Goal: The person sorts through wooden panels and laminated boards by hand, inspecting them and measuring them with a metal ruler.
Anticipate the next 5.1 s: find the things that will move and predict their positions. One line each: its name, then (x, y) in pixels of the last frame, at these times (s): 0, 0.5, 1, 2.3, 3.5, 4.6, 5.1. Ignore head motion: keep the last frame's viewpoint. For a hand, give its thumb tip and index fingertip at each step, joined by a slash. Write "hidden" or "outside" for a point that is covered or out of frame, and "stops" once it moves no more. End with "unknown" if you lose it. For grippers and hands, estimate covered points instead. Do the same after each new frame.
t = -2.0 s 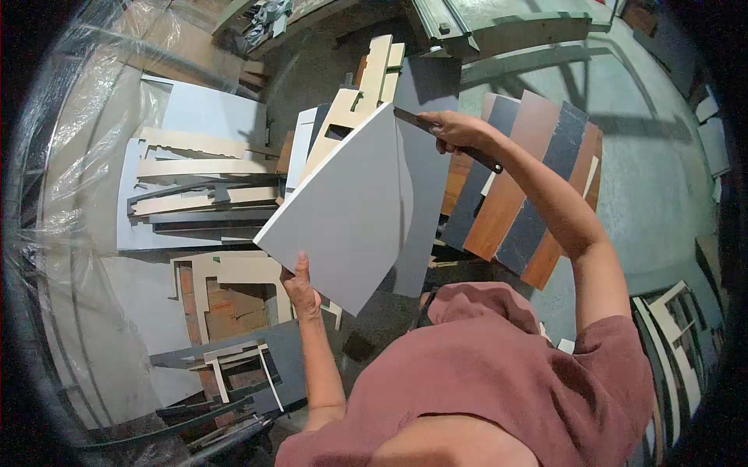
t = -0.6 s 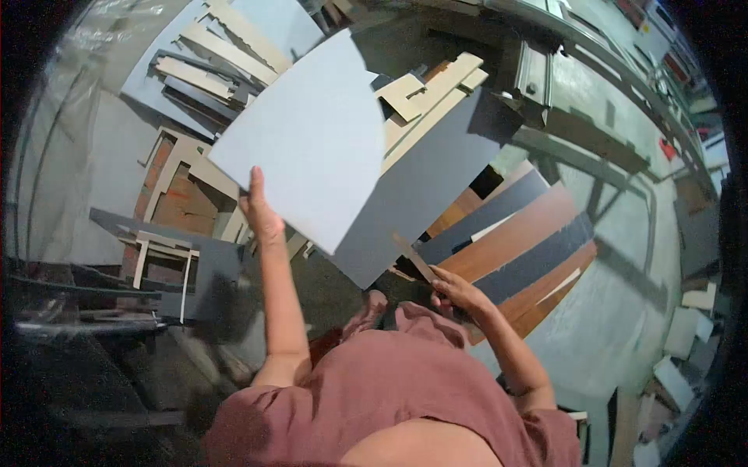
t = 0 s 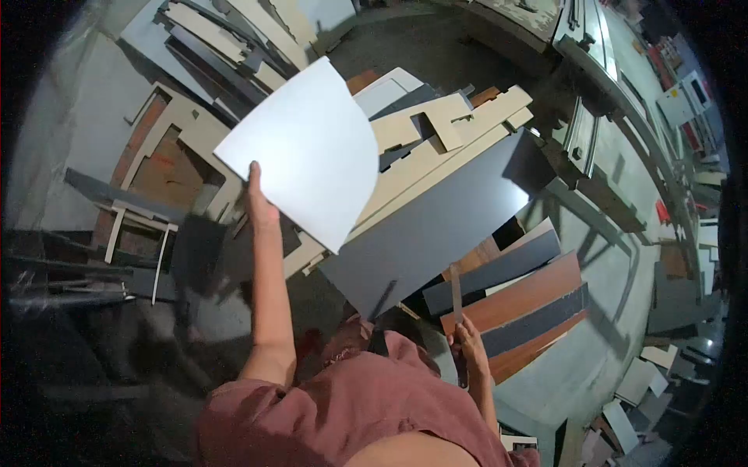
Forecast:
metal ruler: (458, 318) (439, 330) (431, 336) (479, 370) (519, 389) (511, 343) (597, 311)
light gray panel with rounded corner: (306, 152) (387, 124) (387, 132) (401, 139) stops
left hand: (254, 161)/(259, 161) (341, 114)/(349, 115) (346, 127)/(343, 139) (444, 339)/(432, 340) (469, 355)/(448, 349) (462, 343)/(451, 340) (461, 344)/(451, 342)
right hand: (461, 324)/(456, 314) (435, 344)/(435, 337) (422, 351)/(426, 343) (465, 386)/(471, 378) (514, 398)/(510, 394) (505, 352)/(503, 349) (588, 322)/(590, 317)

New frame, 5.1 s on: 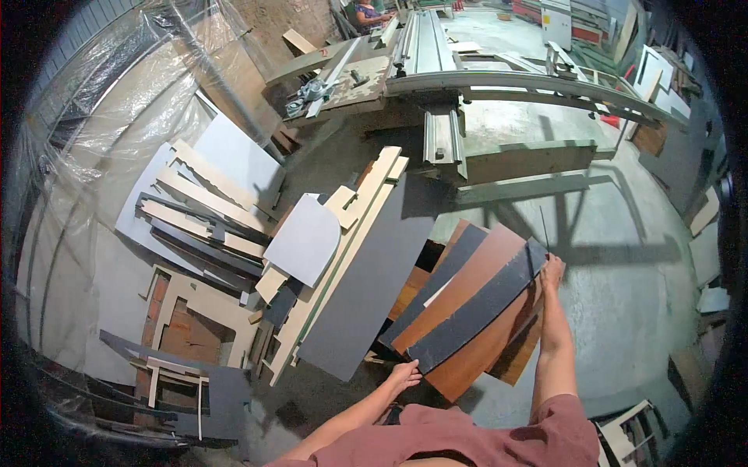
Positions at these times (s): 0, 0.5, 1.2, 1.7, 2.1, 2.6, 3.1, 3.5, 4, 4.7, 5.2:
metal ruler: (547, 245) (542, 236) (499, 266) (455, 311) (443, 323) (411, 353) (480, 336) (465, 335) (400, 350) (459, 333) (473, 341)
long narrow dark gray board: (483, 306) (485, 299) (454, 308) (351, 314) (346, 336) (359, 353) (364, 351) (358, 340) (372, 329) (331, 329) (341, 321)
left hand: (417, 360)/(416, 365) (419, 353)/(417, 363) (376, 356)/(379, 361) (277, 300)/(279, 291) (306, 336)/(303, 324) (309, 362)/(303, 342) (300, 360)/(292, 335) (340, 383)/(316, 326) (345, 336)/(330, 313) (256, 334)/(244, 320) (229, 320)/(231, 317)
right hand: (546, 261)/(546, 255) (547, 250)/(547, 251) (518, 270)/(518, 264) (456, 319)/(454, 315) (432, 370)/(426, 340) (445, 388)/(430, 361) (490, 356)/(485, 337) (475, 361)/(474, 340) (428, 395)/(425, 370) (469, 360)/(464, 336) (472, 349)/(471, 327)

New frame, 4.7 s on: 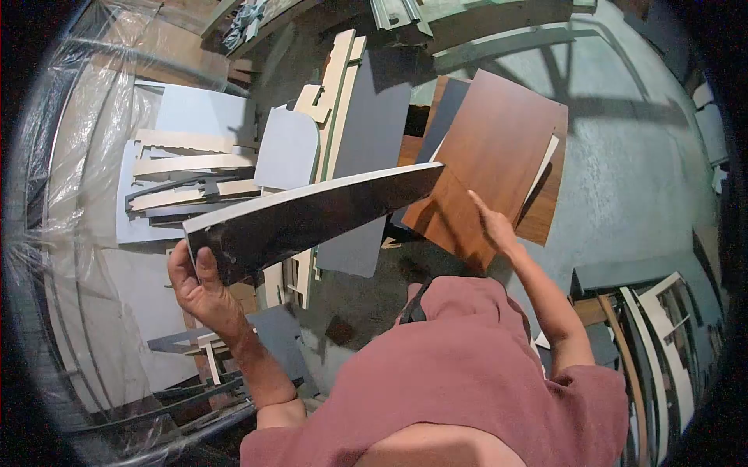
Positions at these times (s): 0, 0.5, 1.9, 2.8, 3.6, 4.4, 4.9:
metal ruler: (466, 190) (483, 195) (395, 223) (542, 209) (580, 212) (465, 124) (552, 124)
long narrow dark gray board: (310, 218) (319, 205) (251, 145) (278, 119) stops
large reddish-brown wood-grain panel: (491, 167) (491, 167) (491, 167) (488, 163) (459, 155) (390, 180) (412, 187)
left hand: (204, 249)/(192, 240) (193, 251)/(197, 247) (263, 205)/(270, 207) (441, 226)/(452, 236) (398, 178)/(404, 173) (334, 234)/(326, 218) (334, 250)/(324, 254)
right hand: (487, 220)/(473, 192) (485, 204)/(478, 179) (390, 232)/(406, 217) (548, 237)/(546, 226) (586, 241)/(583, 229) (561, 204)/(546, 133) (573, 158)/(557, 128)

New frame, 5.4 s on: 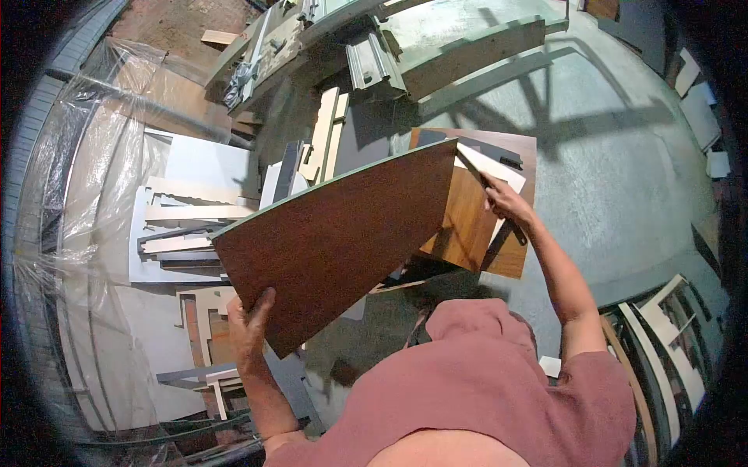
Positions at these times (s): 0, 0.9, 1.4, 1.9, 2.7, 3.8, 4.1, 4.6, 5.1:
metal ruler: (489, 189) (486, 218) (574, 172) (409, 134) (548, 84) (464, 223) (477, 250) (436, 249) (401, 248)
large reddish-brown wood-grain panel: (339, 239) (331, 241) (399, 175) (401, 176) (402, 183) (177, 184) (169, 257) (147, 290) (228, 248)
left hand: (271, 290)/(270, 285) (263, 265)/(228, 185) (302, 141)/(270, 101) (347, 144)/(338, 132) (343, 165)/(334, 155) (113, 342)/(122, 306) (117, 397)/(116, 371) (168, 357)/(168, 345) (235, 275)/(238, 271)
right hand: (488, 190)/(481, 172) (492, 227)/(491, 205) (570, 204)/(585, 165) (548, 237)/(494, 180) (597, 154)/(577, 101) (488, 239)/(473, 220) (487, 260)/(478, 242) (441, 255)/(434, 236) (407, 261)/(405, 244)

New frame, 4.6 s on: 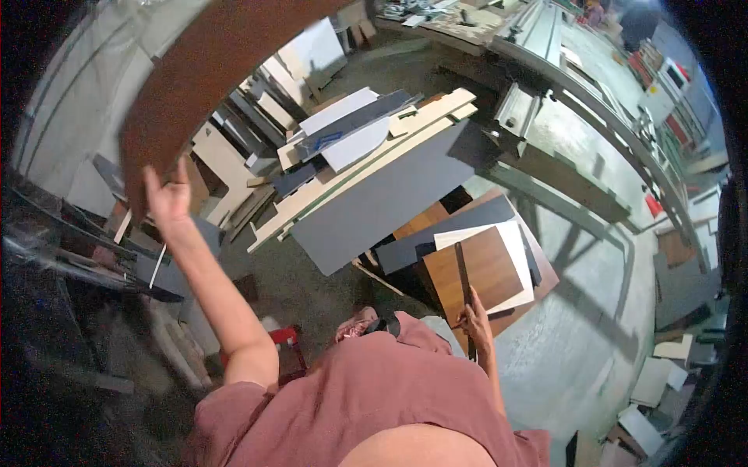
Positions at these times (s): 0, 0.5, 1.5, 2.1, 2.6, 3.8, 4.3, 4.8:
metal ruler: (466, 295) (446, 271) (423, 269) (465, 287) (501, 352) (546, 286) (586, 286) (579, 297)
large reddish-brown wood-grain panel: (199, 76) (290, 116) (350, 121) (353, 127) stops
small square golden-brown wood panel: (473, 276) (473, 276) (473, 276) (473, 276) (473, 276) (517, 241) (505, 248) (499, 231)
left hand: (146, 166)/(157, 152) (271, 144)/(275, 142) (329, 147)/(340, 157) (383, 203)/(388, 211) (432, 283)/(424, 293) (509, 270)/(492, 256) (477, 269)/(471, 263) (474, 258)/(465, 253)
right hand: (467, 303)/(472, 285) (445, 286)/(450, 271) (417, 287)/(427, 276) (464, 309)/(471, 293) (496, 365)/(505, 352) (551, 330)/(559, 303) (579, 314)/(589, 294) (576, 309)/(585, 284)

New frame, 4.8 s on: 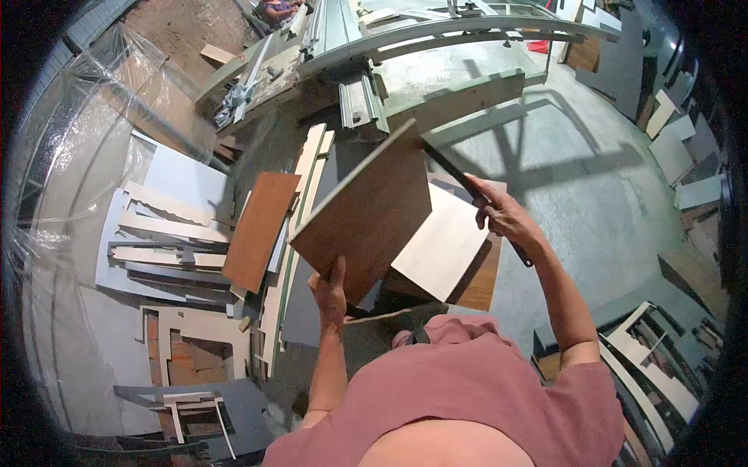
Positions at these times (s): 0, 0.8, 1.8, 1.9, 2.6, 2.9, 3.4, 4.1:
metal ruler: (473, 193) (400, 247) (448, 213) (441, 218) (449, 213) (446, 212) (427, 195) (430, 190)
small square golden-brown wood panel: (368, 216) (370, 199) (393, 242) (401, 243) (415, 232) (413, 235) (392, 200) (377, 205)
left hand: (339, 260)/(342, 259) (331, 240)/(341, 239) (378, 225)/(375, 225) (393, 223)/(389, 221) (399, 249)/(393, 240) (415, 274)/(406, 262) (386, 221)/(381, 207) (365, 236)/(357, 228)
right hand: (482, 204)/(469, 178) (427, 262)/(415, 246) (467, 236)/(456, 215) (461, 239)/(451, 219) (482, 233)/(464, 216) (475, 231)/(459, 213) (462, 232)/(452, 206) (466, 218)/(455, 196)

